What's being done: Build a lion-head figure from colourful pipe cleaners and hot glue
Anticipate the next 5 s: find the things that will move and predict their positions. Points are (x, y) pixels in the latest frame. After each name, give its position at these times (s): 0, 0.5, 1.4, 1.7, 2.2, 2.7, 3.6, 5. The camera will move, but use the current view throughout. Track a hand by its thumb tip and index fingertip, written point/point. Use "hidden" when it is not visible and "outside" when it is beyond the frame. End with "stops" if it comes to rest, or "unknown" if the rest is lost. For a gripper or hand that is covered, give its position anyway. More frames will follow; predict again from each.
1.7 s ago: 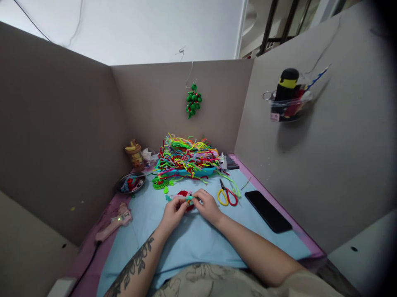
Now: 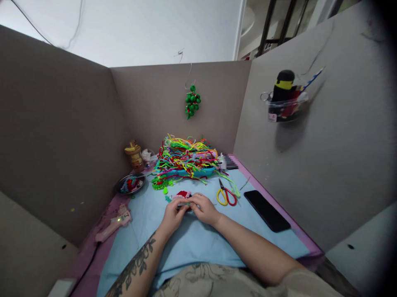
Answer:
right hand: (190, 204)/(185, 202) (194, 198)/(192, 202) (193, 201)/(192, 202) (195, 202)/(194, 204) (189, 204)/(186, 202) (192, 200)/(189, 204) (193, 200)/(189, 200) (194, 198)/(191, 199)

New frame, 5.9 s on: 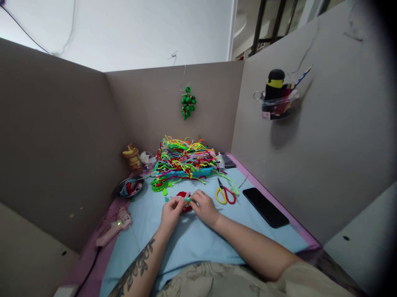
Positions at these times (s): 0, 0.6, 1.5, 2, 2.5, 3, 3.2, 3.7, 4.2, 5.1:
left hand: (185, 200)/(185, 206) (185, 201)/(186, 200) (186, 202)/(187, 204) (182, 197)/(184, 208) (175, 195)/(177, 199) (175, 195)/(177, 196) (176, 196)/(178, 200) (175, 197)/(174, 207) (174, 196)/(176, 199) (177, 198)/(177, 205)
right hand: (192, 201)/(190, 203) (189, 205)/(185, 197) (192, 199)/(189, 200) (190, 201)/(187, 203) (188, 206)/(187, 197) (188, 204)/(186, 204) (187, 205)/(185, 205) (187, 204)/(189, 207) (185, 207)/(183, 203) (185, 210)/(190, 212)

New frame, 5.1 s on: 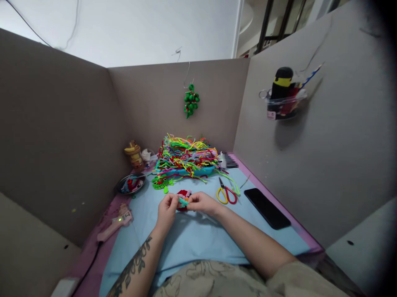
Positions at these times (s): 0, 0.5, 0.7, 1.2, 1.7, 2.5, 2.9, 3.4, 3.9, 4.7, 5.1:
teal pipe-cleaner piece: (183, 202) (181, 201) (184, 198) (186, 205) (184, 202) (176, 195) (179, 196) (190, 192) (200, 188) (201, 187) (193, 192)
left hand: (178, 196)/(178, 203) (176, 194)/(175, 203) (178, 195)/(180, 200) (184, 201)/(186, 196) (182, 198)/(181, 198) (169, 191)/(170, 192) (172, 191)/(170, 189) (173, 193)/(165, 187) (170, 193)/(162, 183) (163, 191)/(163, 188) (172, 196)/(170, 192)
right hand: (186, 208)/(190, 210) (186, 203)/(187, 207) (189, 204)/(192, 208) (188, 214)/(193, 216) (186, 205)/(190, 210) (187, 203)/(186, 195) (189, 201)/(186, 202) (202, 189)/(201, 187) (196, 189)/(194, 190) (197, 190)/(200, 188) (194, 194)/(192, 192)

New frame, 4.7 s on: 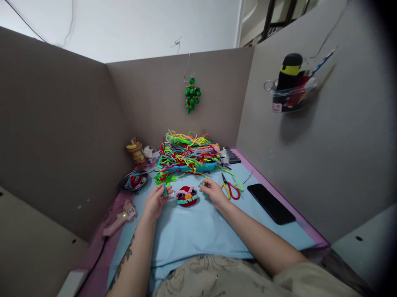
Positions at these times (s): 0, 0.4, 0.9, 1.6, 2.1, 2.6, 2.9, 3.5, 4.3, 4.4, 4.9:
teal pipe-cleaner piece: (203, 183) (195, 188) (189, 197) (189, 199) (189, 197) (188, 197) (188, 198) (193, 198) stops
teal pipe-cleaner piece: (166, 191) (171, 191) (186, 197) (182, 201) (185, 199) (185, 197) (180, 198) stops
left hand: (165, 187)/(165, 184) (174, 193)/(173, 188) (189, 201)/(188, 195) (187, 201)/(189, 197) (187, 198)/(187, 194) (186, 196)/(184, 192) (186, 197)/(184, 193) (185, 197)/(184, 191) (185, 196)/(180, 187) stops
right hand: (199, 186)/(202, 184) (196, 190)/(194, 188) (190, 197)/(190, 195) (188, 199)/(189, 198) stops

